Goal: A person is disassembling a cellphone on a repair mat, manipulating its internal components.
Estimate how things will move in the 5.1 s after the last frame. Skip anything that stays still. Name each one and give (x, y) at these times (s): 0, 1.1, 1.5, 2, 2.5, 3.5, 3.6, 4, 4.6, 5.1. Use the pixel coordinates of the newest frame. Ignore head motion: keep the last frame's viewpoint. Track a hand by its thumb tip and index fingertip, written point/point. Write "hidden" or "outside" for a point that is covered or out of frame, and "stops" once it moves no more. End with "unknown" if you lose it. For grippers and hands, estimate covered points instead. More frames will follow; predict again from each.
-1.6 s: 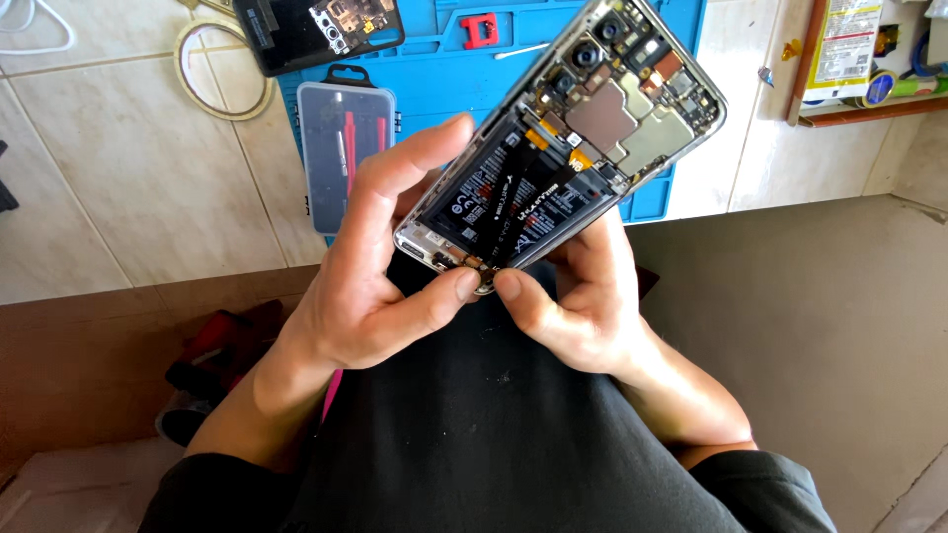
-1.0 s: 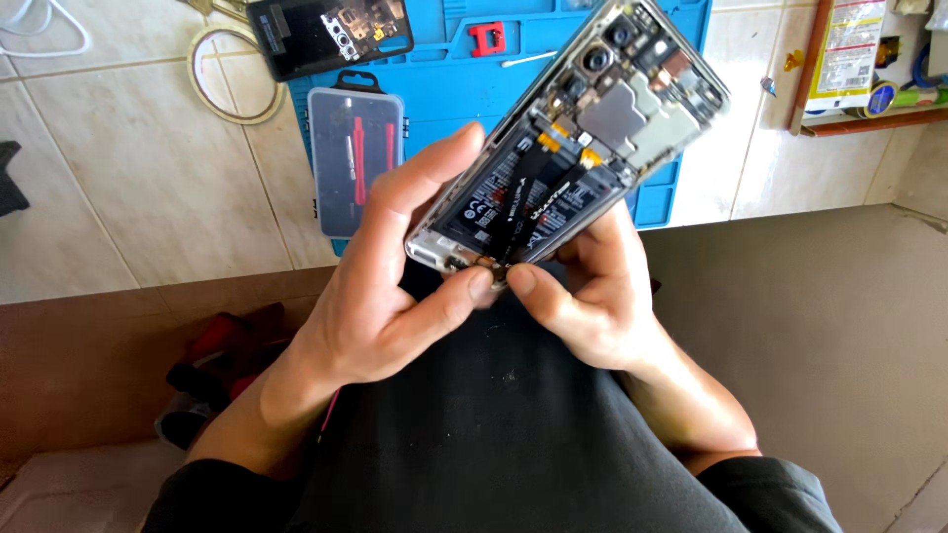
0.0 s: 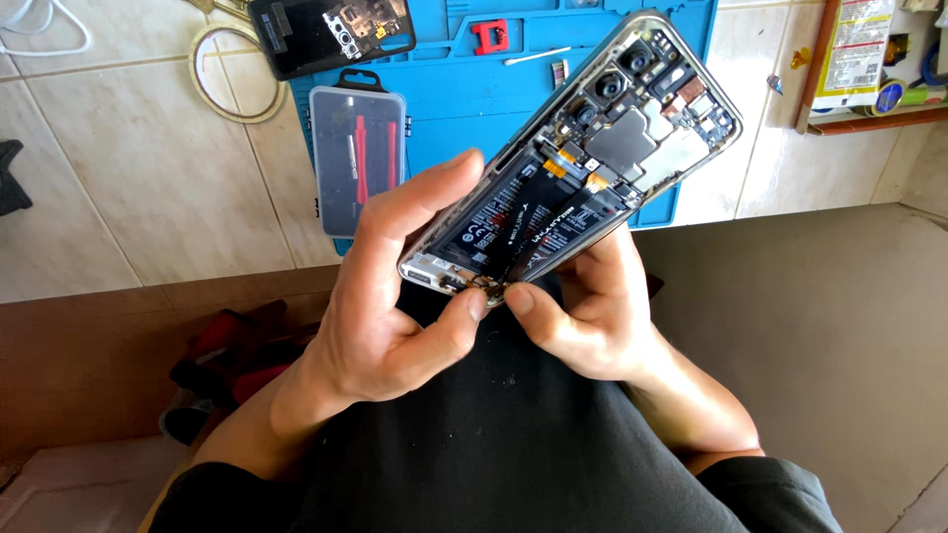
opened smartphone with exposed internals: (572, 169) (573, 169) (574, 172) (542, 143) (527, 136) (521, 229) (514, 223) (509, 249) stops
left hand: (479, 294)/(457, 169) (479, 290)/(462, 156) (484, 283)/(470, 159) (479, 276)/(479, 163) (490, 261)/(467, 153) (459, 228)/(518, 141) (454, 209)/(513, 112) (458, 189)/(504, 101) (484, 211)/(515, 160) (486, 212)/(511, 158)
right hand: (516, 294)/(527, 227) (517, 291)/(533, 229) (518, 285)/(530, 235) (520, 264)/(513, 184) (504, 260)/(510, 147) (601, 184)/(601, 123) (568, 208)/(558, 160) (518, 261)/(505, 195) (526, 254)/(513, 214) (526, 258)/(515, 211)

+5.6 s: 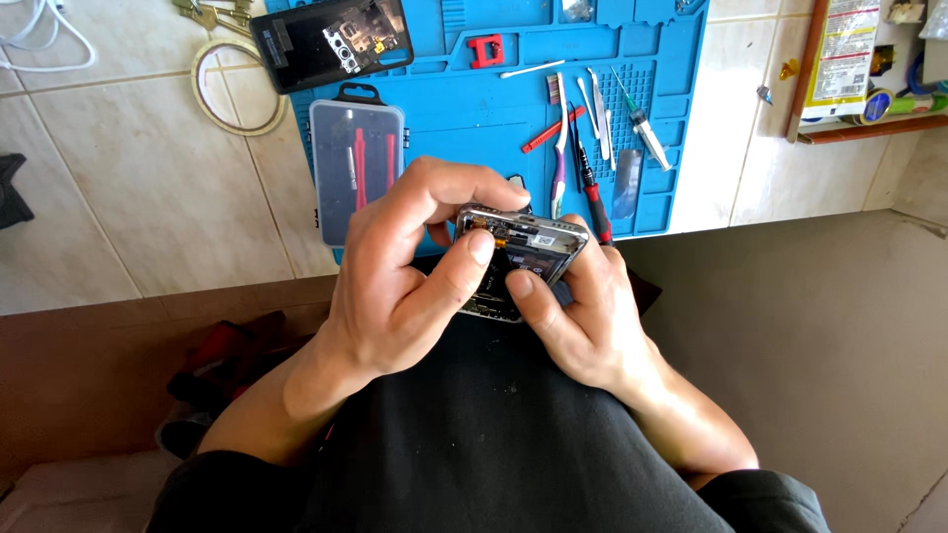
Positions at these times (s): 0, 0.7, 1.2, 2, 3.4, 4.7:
opened smartphone with exposed internals: (511, 266) (508, 265) (502, 267) (506, 260) (464, 246) (507, 278)
left hand: (483, 232)/(509, 200) (479, 225)/(503, 202) (461, 234)/(498, 193) (474, 218)/(481, 194) (374, 267)/(490, 143) (483, 213)/(522, 223)
right hand: (519, 275)/(521, 245) (518, 275)/(520, 248) (523, 269)/(516, 229) (517, 262)/(514, 224) (515, 230)/(534, 214) (547, 221)/(570, 226)

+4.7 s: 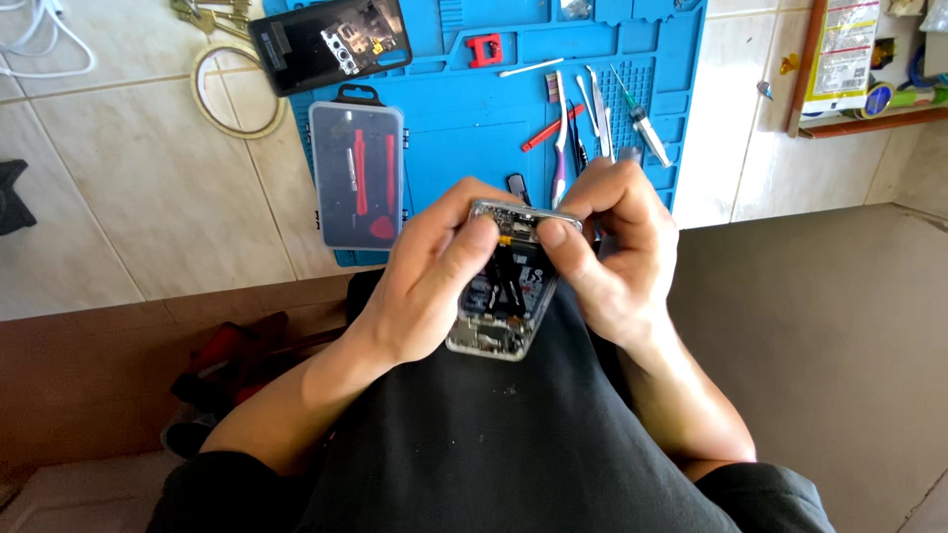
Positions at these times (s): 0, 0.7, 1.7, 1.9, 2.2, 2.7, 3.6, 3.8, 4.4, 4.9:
opened smartphone with exposed internals: (508, 281) (509, 257) (516, 239) (520, 245) (529, 245) (525, 237) (530, 241) (531, 242) (537, 243) (551, 242)
left hand: (483, 218)/(522, 226) (494, 215)/(527, 198) (524, 193)/(549, 161) (530, 197)/(556, 166) (529, 205)/(557, 175) (524, 216)/(551, 181) (526, 221)/(551, 188) (529, 227)/(554, 193) (532, 237)/(556, 202) (531, 243)/(560, 213)
right hand: (547, 224)/(571, 228) (554, 225)/(573, 228) (564, 202)/(567, 190) (561, 203)/(565, 193) (560, 214)/(565, 199) (549, 219)/(564, 206) (548, 233)/(565, 208) (553, 241)/(568, 211) (550, 246)/(570, 219) (552, 251)/(569, 228)

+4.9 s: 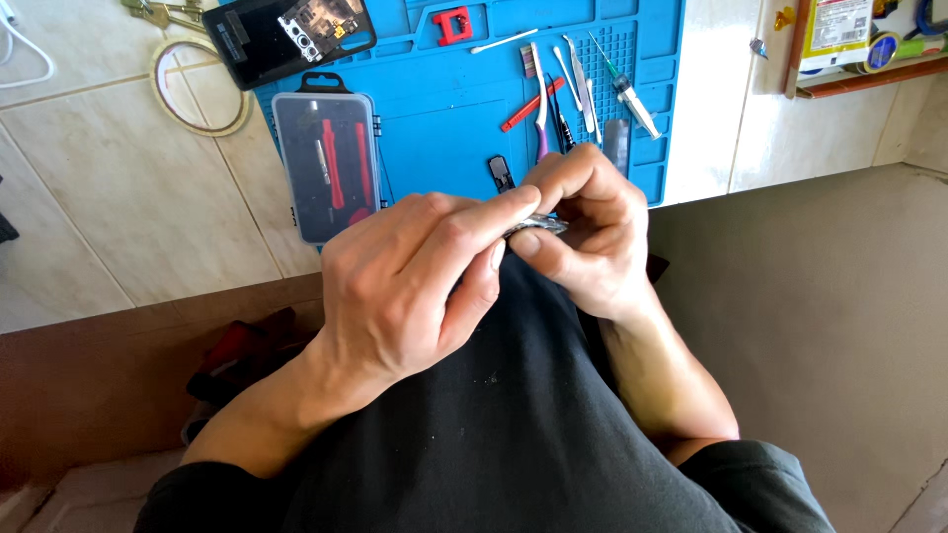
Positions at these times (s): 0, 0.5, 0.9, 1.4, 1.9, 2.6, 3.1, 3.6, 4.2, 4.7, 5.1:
opened smartphone with exposed internals: (521, 227) (534, 229) (545, 234) (545, 236) (546, 239) (544, 236) (544, 232) (502, 218) (502, 223) stops
left hand: (496, 229)/(525, 196) (497, 237)/(529, 204) (502, 242)/(536, 210) (499, 243)/(530, 211) (500, 244)/(532, 213) (499, 241)/(528, 212) (502, 237)/(528, 209) (490, 207)/(509, 169) (489, 211)/(507, 175) (478, 194)/(504, 149) (487, 209)/(509, 165)
right hand: (525, 236)/(544, 210) (526, 249)/(546, 215) (525, 250)/(548, 220) (530, 255)/(545, 223) (531, 258)/(547, 226) (526, 250)/(545, 221) (522, 234)/(541, 220) (520, 210)/(532, 191) (517, 215)/(531, 194) (538, 194)/(536, 177) (521, 203)/(538, 189)

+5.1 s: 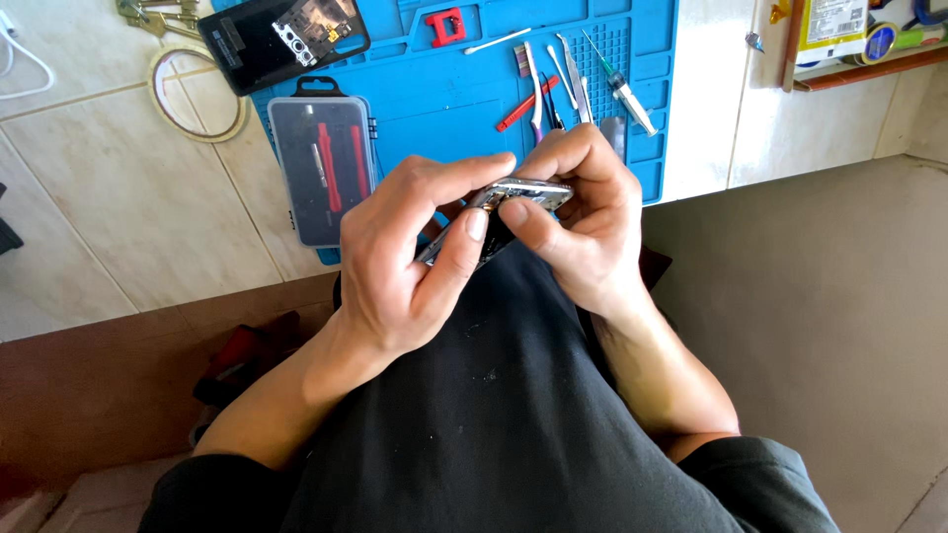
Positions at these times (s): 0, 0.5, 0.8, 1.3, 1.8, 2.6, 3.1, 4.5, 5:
opened smartphone with exposed internals: (495, 227) (496, 227) (493, 226) (489, 235) (497, 238) (492, 242) (500, 250) (508, 243) (512, 239)
left hand: (476, 208)/(498, 163) (475, 203)/(497, 162) (474, 200)/(497, 160) (451, 185)/(464, 146) (468, 182)/(470, 141) (470, 196)/(478, 164) (457, 205)/(479, 159) (450, 261)/(440, 158) (457, 288)/(455, 177)
right hand: (512, 201)/(529, 187) (508, 200)/(523, 184) (507, 197)/(522, 184) (516, 195)/(498, 162) (514, 203)/(490, 162) (513, 222)/(493, 178) (527, 215)/(498, 178) (541, 179)/(519, 154) (547, 183)/(526, 154)

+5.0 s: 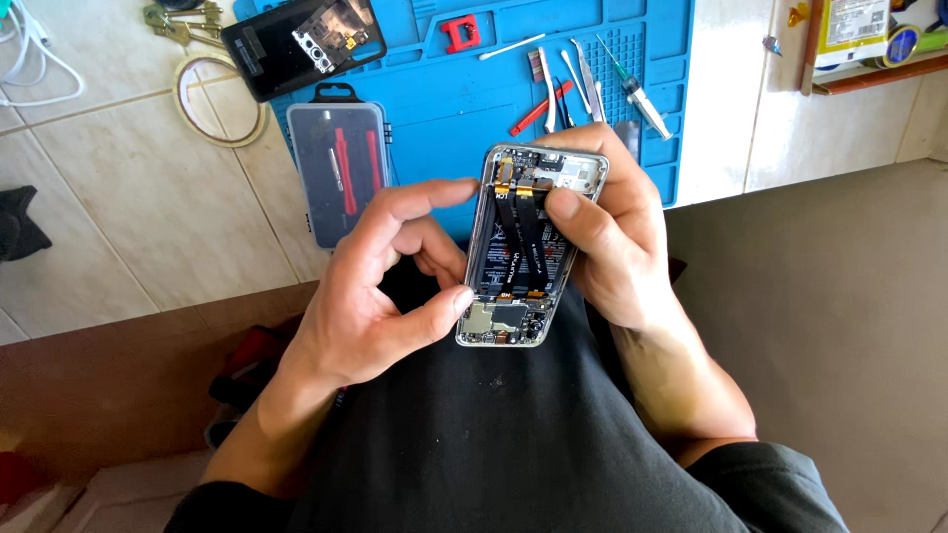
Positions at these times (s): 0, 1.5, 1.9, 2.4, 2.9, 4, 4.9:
opened smartphone with exposed internals: (523, 247) (517, 223) (508, 216) (510, 221) (507, 231) (510, 241) (509, 240)
left hand: (469, 295)/(467, 186) (465, 255)/(447, 185) (448, 254)/(446, 192) (453, 264)/(453, 185) (453, 265)/(459, 166) (460, 269)/(466, 166) (468, 274)/(464, 172)
right hand: (558, 193)/(538, 164) (557, 172)/(550, 149) (555, 157)/(544, 134) (548, 163)/(535, 141) (536, 173)/(521, 151) (531, 175)/(517, 157) (533, 179)/(517, 157)

